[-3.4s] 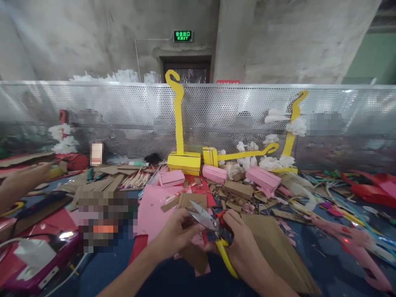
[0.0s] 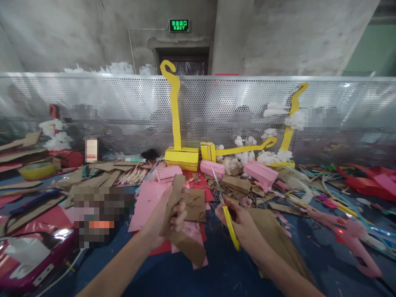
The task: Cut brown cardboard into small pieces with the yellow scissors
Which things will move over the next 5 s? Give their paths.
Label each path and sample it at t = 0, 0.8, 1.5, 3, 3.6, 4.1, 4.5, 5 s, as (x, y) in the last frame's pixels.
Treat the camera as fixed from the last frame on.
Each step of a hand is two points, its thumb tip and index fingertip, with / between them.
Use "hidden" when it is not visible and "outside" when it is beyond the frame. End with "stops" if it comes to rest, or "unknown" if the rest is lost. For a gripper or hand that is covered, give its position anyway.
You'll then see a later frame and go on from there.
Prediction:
yellow and red handled scissors: (224, 205) (215, 209) stops
bunch of brown cardboard strips: (173, 205) (181, 201) (189, 214) (191, 215) (186, 210) (191, 215) (190, 214) (186, 211)
left hand: (174, 186)/(187, 193) (204, 210)/(194, 203) (208, 219)/(202, 213) (211, 220)/(205, 212) (208, 216)/(202, 207) (210, 220)/(205, 211) (211, 220)/(204, 209) (207, 215)/(200, 207)
right hand: (217, 211)/(219, 211) (216, 223)/(213, 224) (218, 225)/(215, 229) (221, 223)/(217, 228) (221, 221)/(219, 225) (220, 221)/(218, 228) (218, 221)/(218, 228) (220, 215)/(221, 224)

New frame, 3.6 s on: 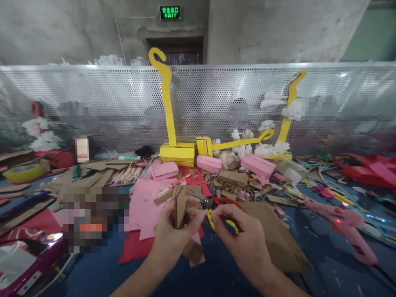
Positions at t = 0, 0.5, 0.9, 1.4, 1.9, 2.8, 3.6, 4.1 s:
bunch of brown cardboard strips: (180, 208) (185, 213) (184, 212) (180, 209) (167, 204) (183, 213) (199, 223) (190, 204)
brown cardboard strip: (192, 249) (192, 249) (192, 249) (192, 249) (185, 242) (191, 209) (202, 230) (211, 228)
left hand: (203, 213)/(197, 204) (205, 217)/(200, 209) (206, 217)/(199, 207) (202, 213)/(195, 205) (166, 185)/(180, 187) (183, 190)/(183, 183) (213, 222)/(216, 211) (196, 206)/(197, 191)
right hand: (217, 217)/(214, 222) (216, 218)/(213, 225) (213, 218)/(214, 225) (216, 212)/(217, 221) (196, 255)/(189, 236) (204, 216)/(209, 225) (210, 213)/(208, 210) (216, 203)/(217, 212)

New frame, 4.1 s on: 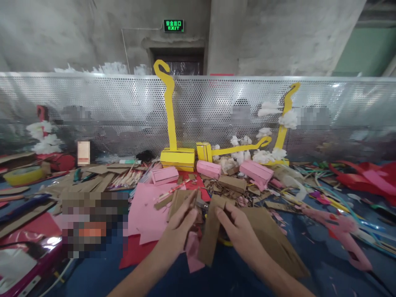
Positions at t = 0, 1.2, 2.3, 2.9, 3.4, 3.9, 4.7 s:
bunch of brown cardboard strips: (191, 208) hidden hidden hidden hidden (209, 225) (182, 196)
left hand: (197, 211)/(197, 195) (215, 236)/(216, 222) (216, 236)/(213, 212) (216, 235)/(213, 211) (217, 235)/(217, 215) (212, 229)/(213, 224) (180, 204)/(180, 194)
right hand: (216, 208)/(216, 217) (215, 207)/(214, 219) (217, 211)/(215, 192) (215, 210)/(212, 192) (216, 211)/(214, 191) (215, 226)/(206, 205) (250, 199)/(241, 191)

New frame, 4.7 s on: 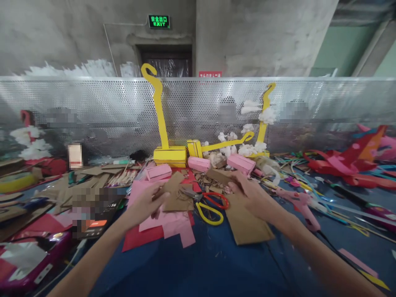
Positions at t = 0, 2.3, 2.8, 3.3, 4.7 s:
bunch of brown cardboard strips: (172, 186) (161, 193) stops
brown cardboard strip: hidden (180, 231) (178, 202) (186, 208) (185, 218)
brown cardboard sheet: (247, 219) (221, 193) (205, 200) (200, 206) (200, 218)
left hand: (171, 194)/(172, 187) (184, 224)/(183, 219) (178, 195)/(176, 200) (185, 203)/(185, 206) (193, 212)/(196, 202)
right hand: (229, 185)/(223, 179) (230, 177)/(227, 169) (216, 186)/(213, 183) (210, 192)/(207, 188) (210, 195)/(206, 195)

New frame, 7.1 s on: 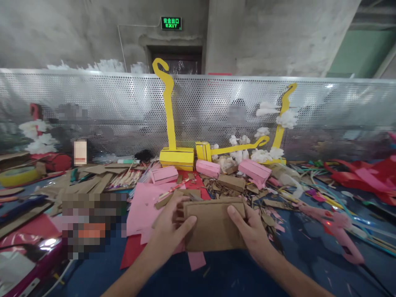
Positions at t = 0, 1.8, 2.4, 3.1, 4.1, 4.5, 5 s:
yellow and red handled scissors: (199, 201) (199, 201) (208, 209) (223, 199) (206, 224) (212, 222) (203, 223)
brown cardboard strip: (214, 210) (212, 221) (146, 172) (165, 182) (155, 184) (151, 180) (165, 188)
brown cardboard sheet: (215, 225) (211, 244) (158, 168) (178, 180) (163, 173) (161, 171) (178, 178)
left hand: (194, 216)/(191, 199) (209, 225)/(198, 228) (151, 172)/(151, 174) (169, 182)/(171, 180) (157, 179)/(156, 176) (156, 178)/(154, 175) (167, 186)/(168, 181)
right hand: (230, 208)/(224, 202) (219, 220)/(221, 219) (206, 201)/(212, 207) (237, 201)/(229, 194) (204, 237)/(211, 236) (210, 231)/(214, 233) (207, 238)/(202, 228)

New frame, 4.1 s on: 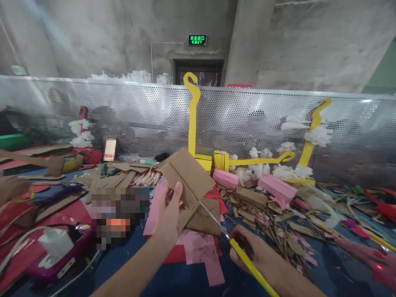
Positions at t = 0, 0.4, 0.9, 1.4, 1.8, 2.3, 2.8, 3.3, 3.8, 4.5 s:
yellow and red handled scissors: (229, 238) (236, 236) (228, 235) (227, 236) (228, 236) (230, 242) (239, 228) (244, 233) (241, 238) (236, 238)
brown cardboard strip: (180, 187) (177, 184) (189, 193) (187, 192) (190, 193) (191, 192) (192, 198) hidden hidden hidden
brown cardboard sheet: (188, 178) (187, 175) (201, 185) (199, 184) (202, 185) (204, 183) (221, 174) (235, 170) (238, 174) (230, 179)
left hand: (183, 183)/(180, 180) (183, 182)/(179, 179) (193, 191)/(191, 186) (191, 189)/(190, 185) (194, 191)/(193, 185) (194, 190)/(195, 188) (197, 192)/(196, 191) (234, 199)/(233, 213) (230, 202)/(226, 213) (224, 203)/(217, 217)
right hand: (226, 251)/(232, 251) (234, 246)/(236, 250) (234, 253)/(223, 241) (232, 256)/(229, 255) (227, 252)/(233, 254) (223, 262)/(235, 255) (232, 240)/(239, 244) (233, 255)/(240, 246) (235, 270)/(230, 245) (232, 270)/(228, 257)

